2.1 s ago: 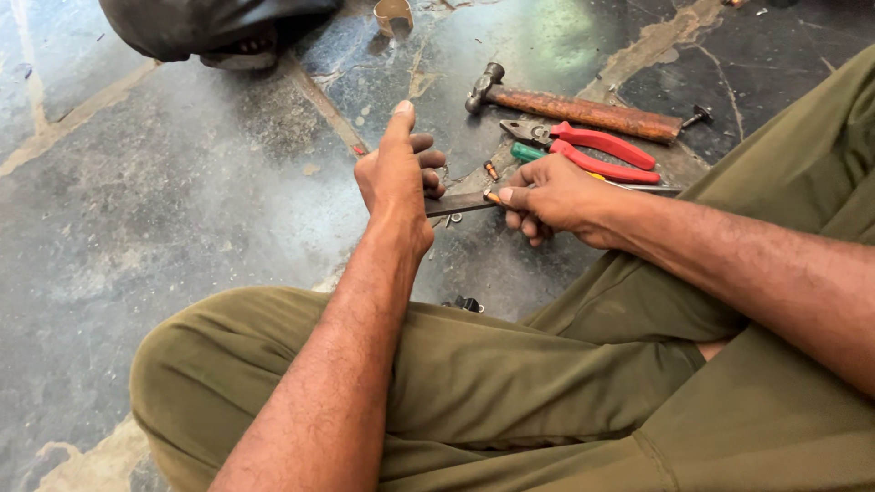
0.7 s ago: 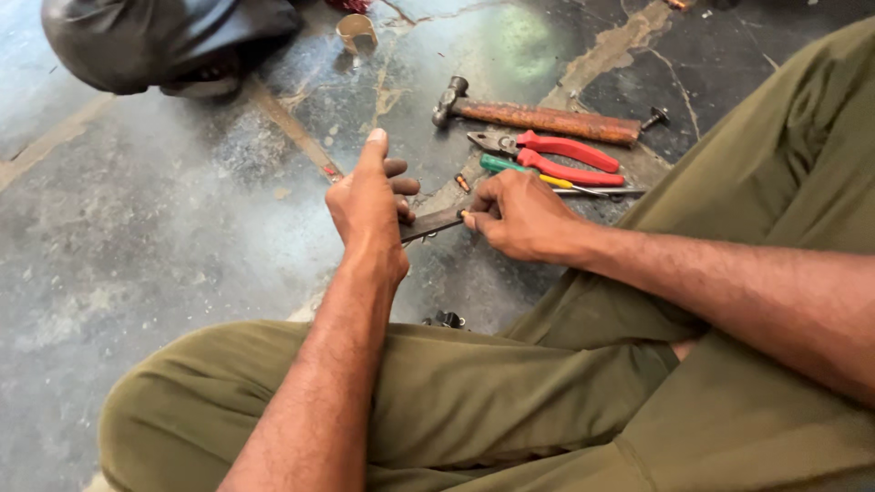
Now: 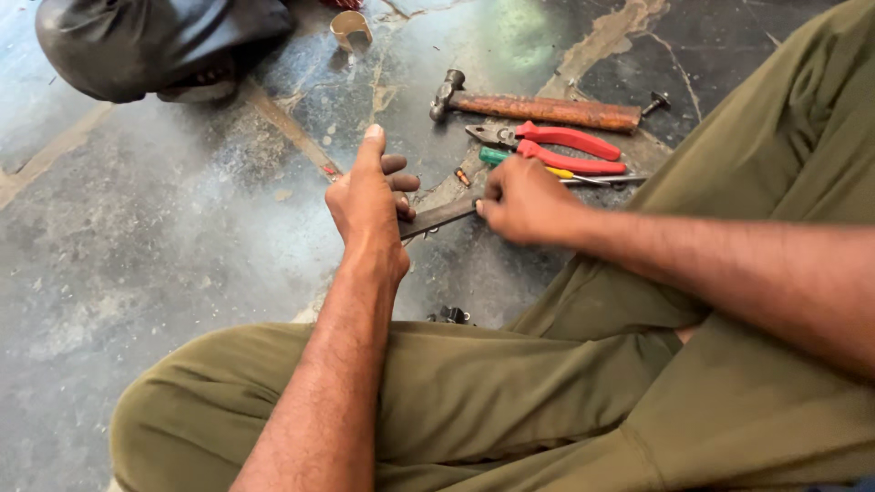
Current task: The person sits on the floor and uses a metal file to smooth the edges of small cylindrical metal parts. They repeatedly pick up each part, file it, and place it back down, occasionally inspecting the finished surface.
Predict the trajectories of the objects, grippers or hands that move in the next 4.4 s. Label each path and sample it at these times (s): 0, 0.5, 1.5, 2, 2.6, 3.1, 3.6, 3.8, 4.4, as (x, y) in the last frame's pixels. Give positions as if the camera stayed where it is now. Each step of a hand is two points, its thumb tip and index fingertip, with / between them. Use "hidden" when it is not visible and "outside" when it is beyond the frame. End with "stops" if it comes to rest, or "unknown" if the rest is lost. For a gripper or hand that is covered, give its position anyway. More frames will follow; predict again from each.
small copper contact bolt: (479, 204) (446, 213) (445, 220) (442, 215) (445, 150) (464, 184) (456, 206) stops
right hand: (474, 213)/(485, 211) (460, 214)/(472, 213) (457, 219)/(467, 217) (455, 221)/(466, 219) (456, 149)/(446, 170) (460, 185)/(468, 202) (463, 210)/(473, 208) stops

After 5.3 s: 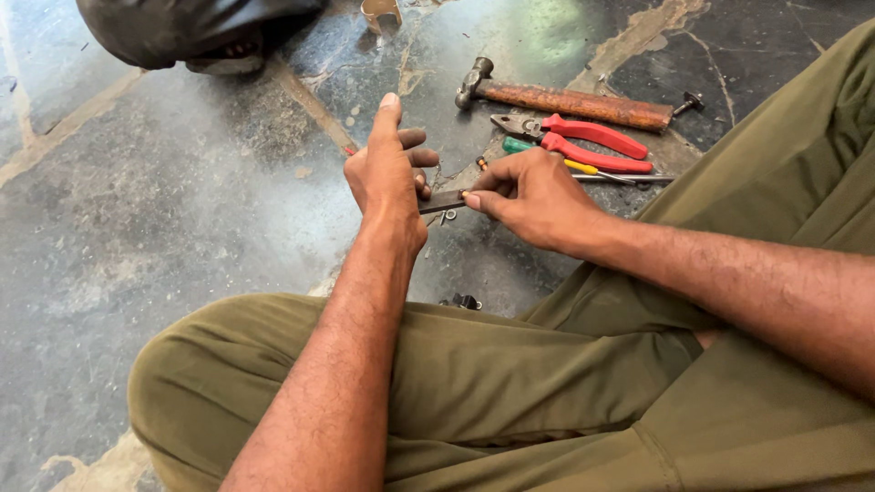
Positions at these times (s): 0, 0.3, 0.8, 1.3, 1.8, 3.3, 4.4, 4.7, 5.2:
small copper contact bolt: (465, 195) (490, 193) (476, 195) (471, 199) (492, 188) (457, 203) (471, 193) (477, 191) (480, 193)
right hand: (472, 202)/(477, 200) (492, 198)/(506, 200) (479, 196)/(491, 197) (480, 199)/(488, 197) (486, 197)/(497, 198) (461, 206)/(475, 203) (475, 188)/(481, 212) (477, 191)/(484, 203) (486, 199)/(496, 199)

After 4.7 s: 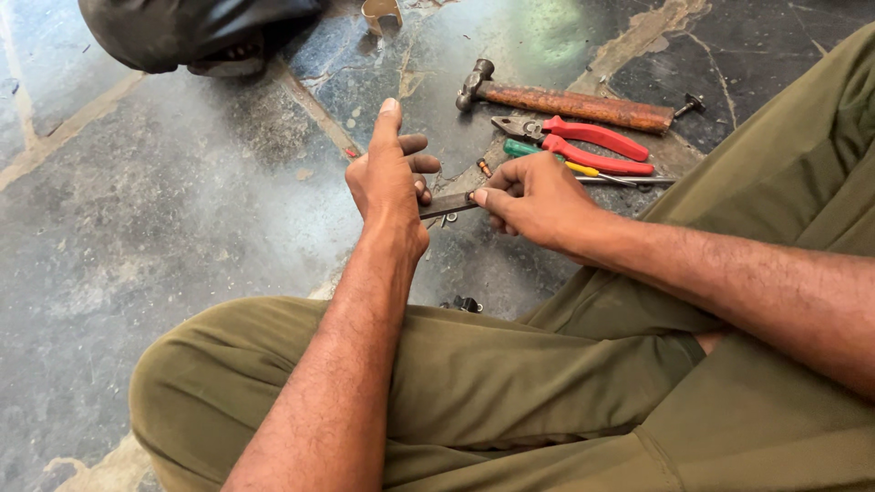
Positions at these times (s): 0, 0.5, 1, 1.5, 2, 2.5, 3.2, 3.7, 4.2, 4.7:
small copper contact bolt: (476, 197) (479, 199) (487, 196) (493, 197) (468, 200) (495, 192) (475, 184) (460, 154) (483, 126) (500, 99)
left hand: (391, 103)/(424, 142) (389, 101)/(424, 142) (389, 102)/(424, 140) (394, 104)/(429, 141) (394, 101)/(428, 141) (390, 99)/(426, 138) (384, 98)/(423, 137) (372, 94)/(414, 131) (360, 88)/(408, 124) (326, 83)/(390, 114)
right hand: (476, 197)/(483, 208) (485, 205)/(495, 205) (482, 201)/(491, 210) (484, 202)/(495, 206) (483, 203)/(495, 209) (495, 197)/(505, 200) (481, 184)/(487, 201) (474, 152)/(461, 163) (501, 112)/(476, 135) (514, 92)/(495, 113)

